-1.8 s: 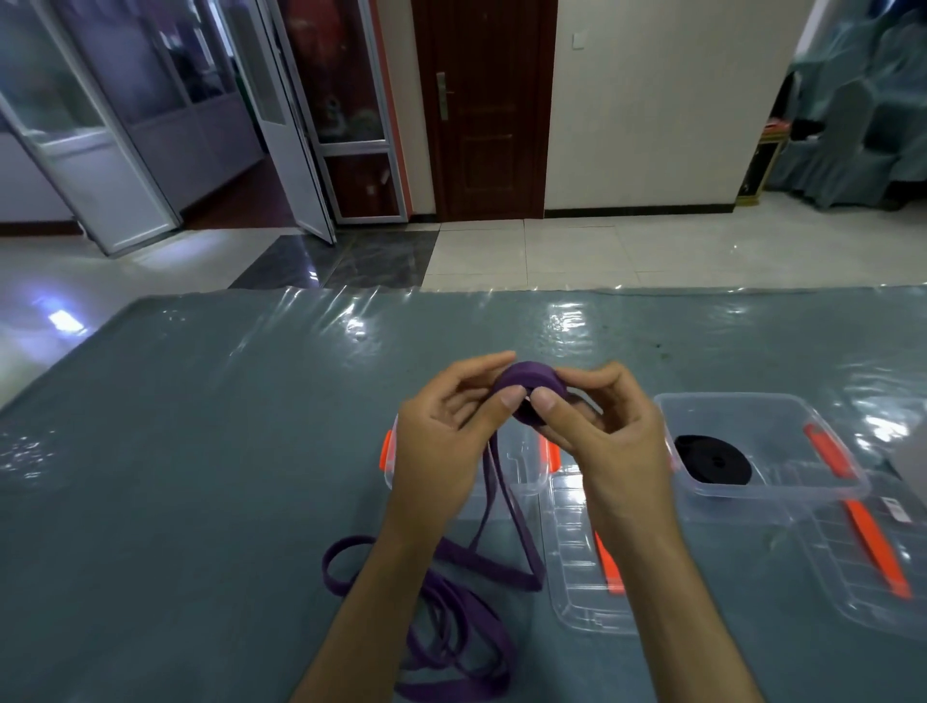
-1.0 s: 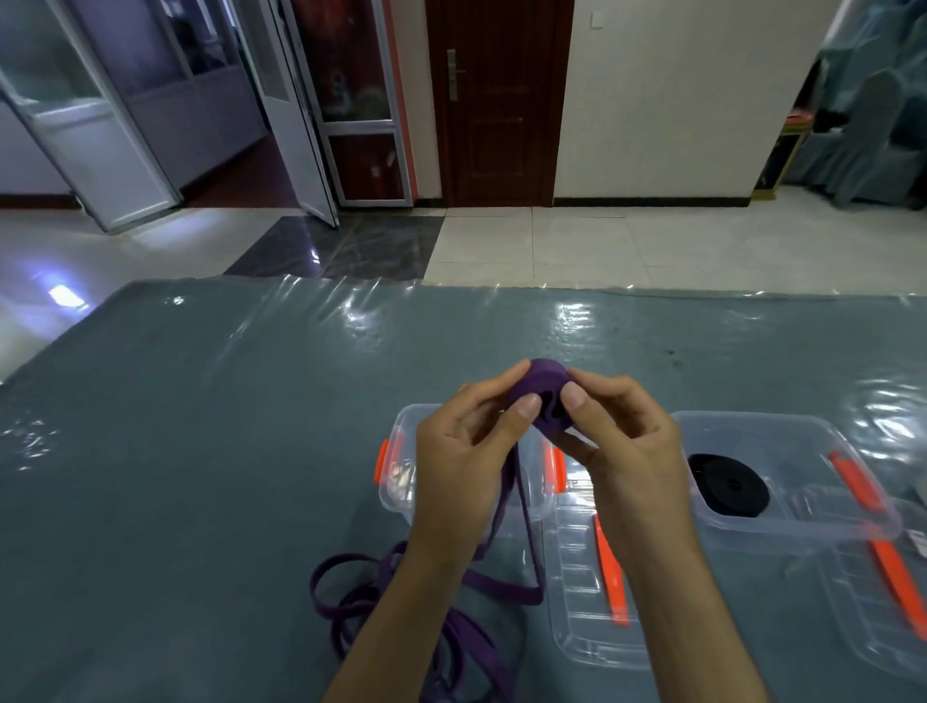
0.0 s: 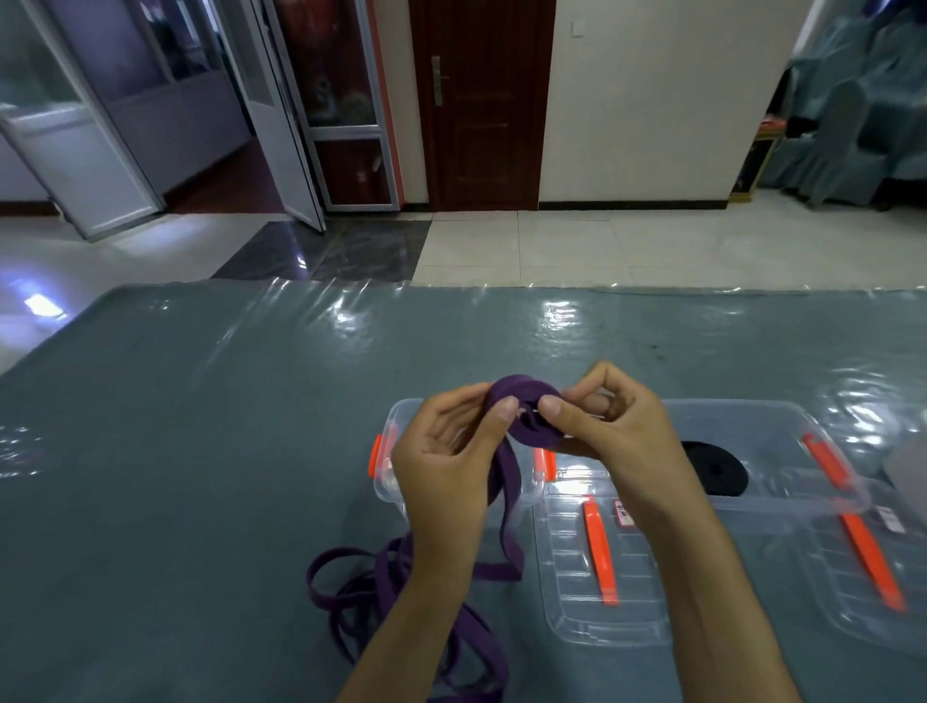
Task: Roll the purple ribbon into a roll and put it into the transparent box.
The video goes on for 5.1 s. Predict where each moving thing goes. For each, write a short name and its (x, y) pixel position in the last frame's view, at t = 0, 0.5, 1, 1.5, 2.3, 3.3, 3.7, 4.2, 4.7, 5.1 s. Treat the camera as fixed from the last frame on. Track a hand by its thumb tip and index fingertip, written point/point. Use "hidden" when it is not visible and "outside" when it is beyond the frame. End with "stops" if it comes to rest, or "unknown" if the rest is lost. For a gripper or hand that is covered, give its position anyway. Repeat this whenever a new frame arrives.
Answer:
purple ribbon: (523, 410) (544, 400) (528, 402) (523, 413) (538, 418) (529, 427) (521, 419) (531, 409) (559, 400) (543, 405)
left hand: (506, 406)/(487, 386) (528, 417)/(513, 385) (512, 413)/(499, 369) (500, 397)/(490, 370) (508, 415)/(504, 378) (503, 401)/(493, 374) (493, 396)/(486, 369) (501, 403)/(493, 364) (524, 411)/(522, 363) (508, 406)/(502, 369)
right hand: (546, 403)/(566, 399) (557, 397)/(572, 346) (545, 390)/(553, 377) (544, 427)/(557, 397) (562, 413)/(578, 374) (554, 428)/(581, 418) (542, 428)/(571, 413) (560, 402)/(582, 359) (597, 394)/(605, 360) (573, 402)/(584, 360)

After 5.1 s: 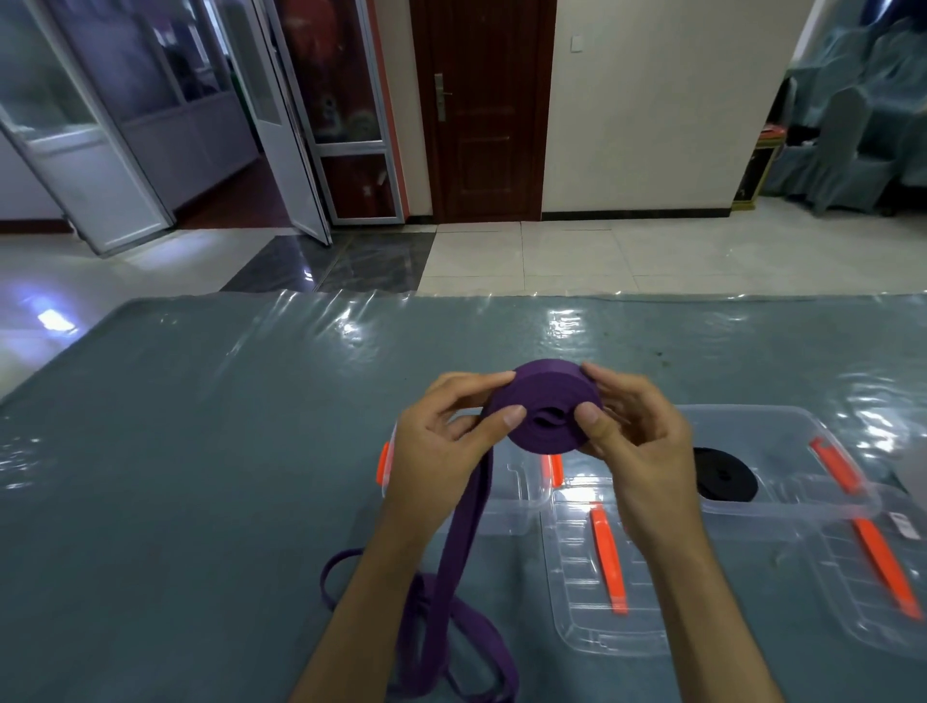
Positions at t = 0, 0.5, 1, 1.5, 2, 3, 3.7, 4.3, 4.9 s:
purple ribbon: (549, 407) (535, 414) (533, 409) (548, 410) (548, 427) (547, 477) (537, 513) (522, 523) (508, 502)
left hand: (515, 409)/(509, 373) (510, 409)/(497, 369) (511, 395)/(497, 371) (519, 406)/(518, 373) (527, 420)/(508, 373) (518, 461)/(513, 415) (493, 497)/(491, 459) (484, 491)/(464, 432) (465, 483)/(471, 440)
right hand: (578, 404)/(589, 363) (569, 402)/(576, 395) (558, 401)/(571, 360) (577, 407)/(587, 381) (565, 416)/(590, 389) (559, 485)/(581, 424) (550, 515)/(567, 449) (525, 521)/(570, 482) (503, 492)/(528, 437)

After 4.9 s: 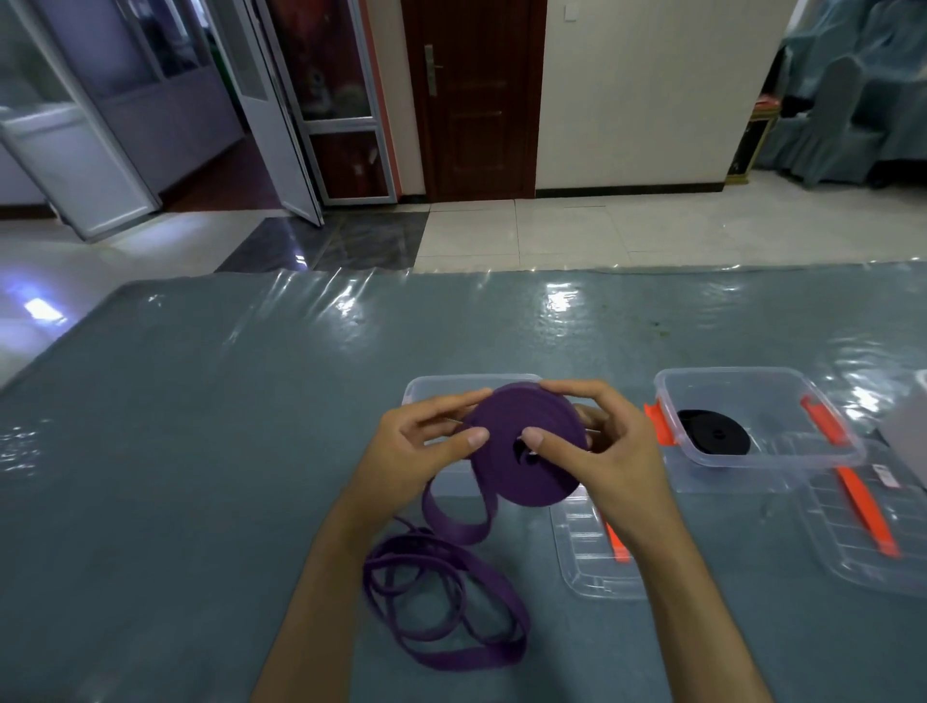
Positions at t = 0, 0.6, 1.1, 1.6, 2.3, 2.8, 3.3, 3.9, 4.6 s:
purple ribbon: (527, 444) (551, 456) (578, 444) (579, 413) (522, 400) (489, 411) (477, 446) (477, 436) (479, 446)
left hand: (486, 429)/(491, 390) (504, 437)/(488, 422) (518, 427)/(514, 412) (526, 422)/(510, 402) (492, 406)/(469, 389) (467, 402)/(454, 398) (464, 439)/(453, 435) (457, 424)/(451, 425) (380, 563)/(376, 543)
right hand: (524, 433)/(545, 384) (561, 429)/(596, 409) (597, 415)/(633, 413) (610, 388)/(635, 395) (560, 391)/(559, 369) (512, 411)/(518, 394) (478, 445)/(483, 447) (478, 429)/(478, 410) (497, 628)/(491, 570)

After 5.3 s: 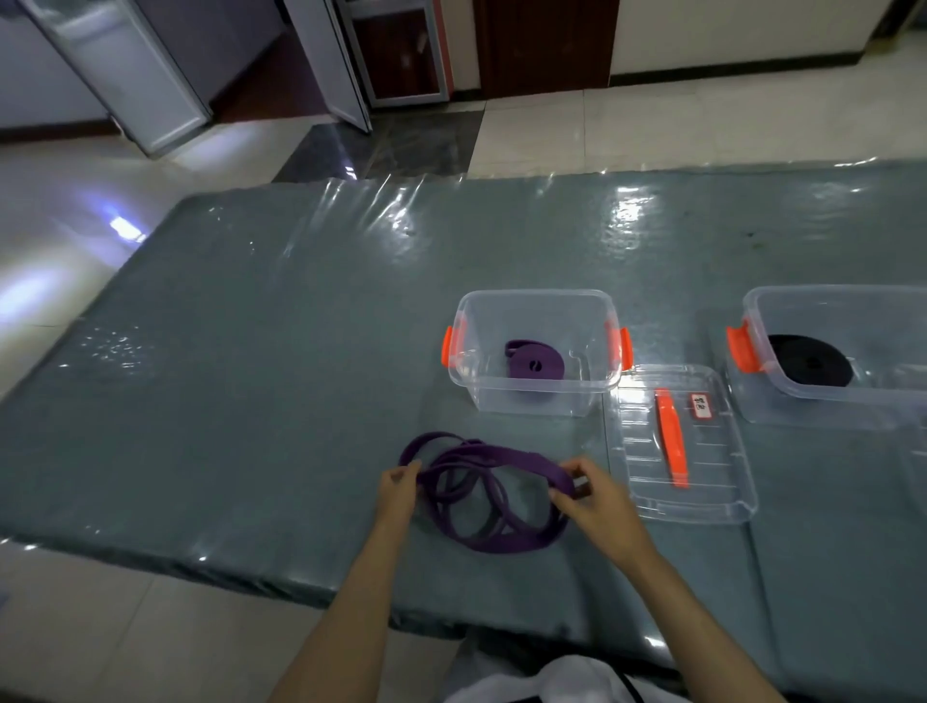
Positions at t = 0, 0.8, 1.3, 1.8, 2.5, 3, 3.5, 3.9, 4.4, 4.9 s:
purple ribbon: (485, 490) (477, 463) (478, 459) (519, 451) (537, 454) (536, 439) (540, 431) (567, 426) (564, 434) (556, 449)
left hand: (419, 466)/(411, 475) (344, 361)/(343, 342) (387, 317)/(385, 300) (513, 351)/(512, 335) (517, 363)/(521, 334) (537, 326)/(530, 293) (553, 322)/(548, 285) (587, 318)/(575, 291) (584, 331)/(590, 311) (581, 362)/(577, 320)
right hand: (549, 495)/(554, 484) (589, 432)/(597, 431) (562, 486)/(569, 461) (507, 375)/(507, 326) (563, 350)/(550, 335) (572, 297)/(595, 288) (585, 296)/(602, 286) (627, 289)/(602, 300) (608, 304)/(598, 316) (605, 330)/(591, 351)

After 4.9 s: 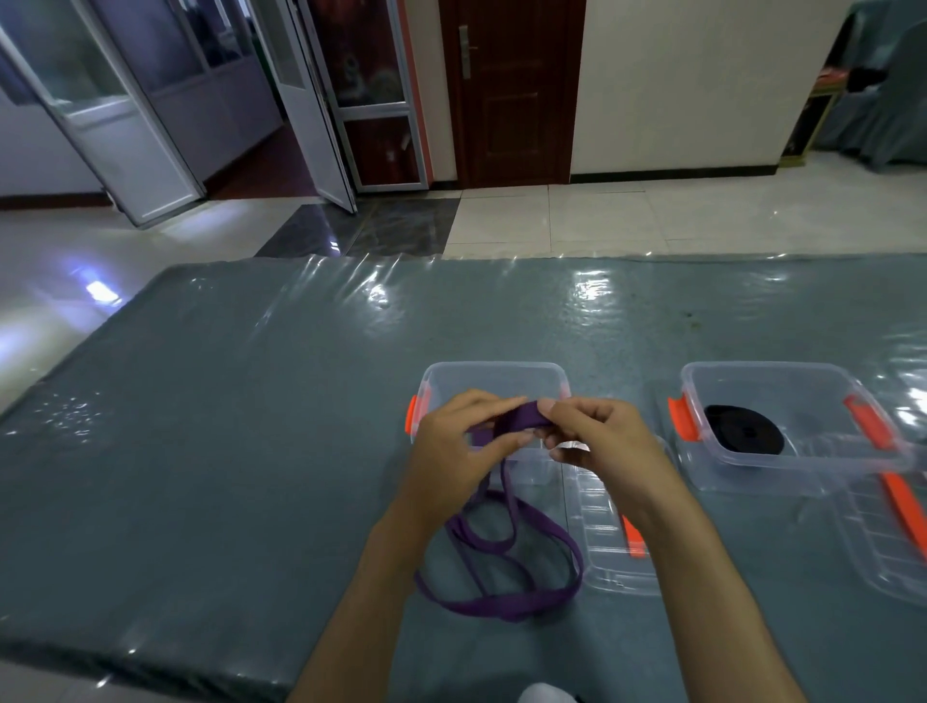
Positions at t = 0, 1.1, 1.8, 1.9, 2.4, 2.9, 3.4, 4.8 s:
purple ribbon: (504, 515) (489, 473) (492, 450) (494, 450) (507, 438) (504, 444) (484, 458) (522, 337)
left hand: (521, 430)/(517, 392) (534, 376)/(527, 333) (514, 363)/(499, 322) (507, 358)/(489, 337) (501, 331)/(509, 303) (514, 356)/(511, 341) (502, 370)/(502, 332) (504, 324)/(488, 299)
right hand: (539, 401)/(529, 420) (542, 372)/(525, 366) (530, 354)/(536, 325) (530, 358)/(526, 335) (531, 336)/(533, 324) (540, 356)/(546, 339) (527, 374)/(538, 360) (531, 321)/(558, 313)

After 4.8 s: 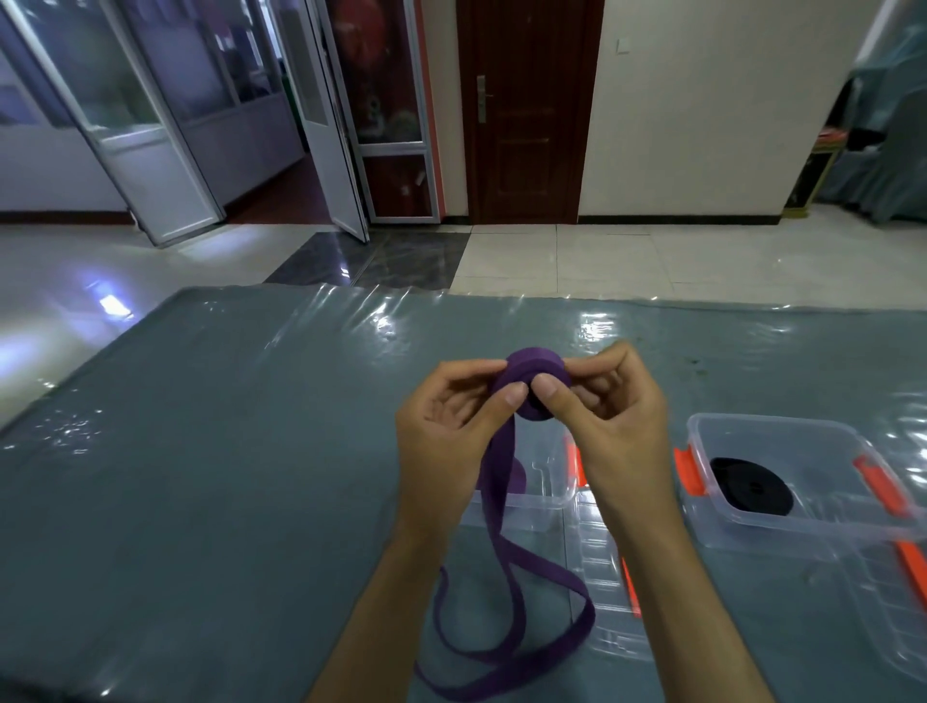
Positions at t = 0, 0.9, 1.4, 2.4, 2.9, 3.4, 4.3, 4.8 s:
purple ribbon: (530, 394) (565, 382) (554, 387) (573, 369) (554, 388) (558, 398) (519, 411) (496, 423)
left hand: (513, 380)/(498, 354) (540, 391)/(533, 354) (537, 383)/(527, 343) (553, 385)/(532, 346) (532, 375)/(520, 340) (528, 382)/(518, 354) (480, 382)/(472, 347) (466, 372)/(466, 354)
right hand: (540, 379)/(567, 371) (579, 374)/(593, 333) (568, 398)/(587, 373) (600, 365)/(611, 333) (572, 391)/(597, 367) (579, 387)/(602, 324) (543, 406)/(571, 394) (516, 416)/(546, 375)

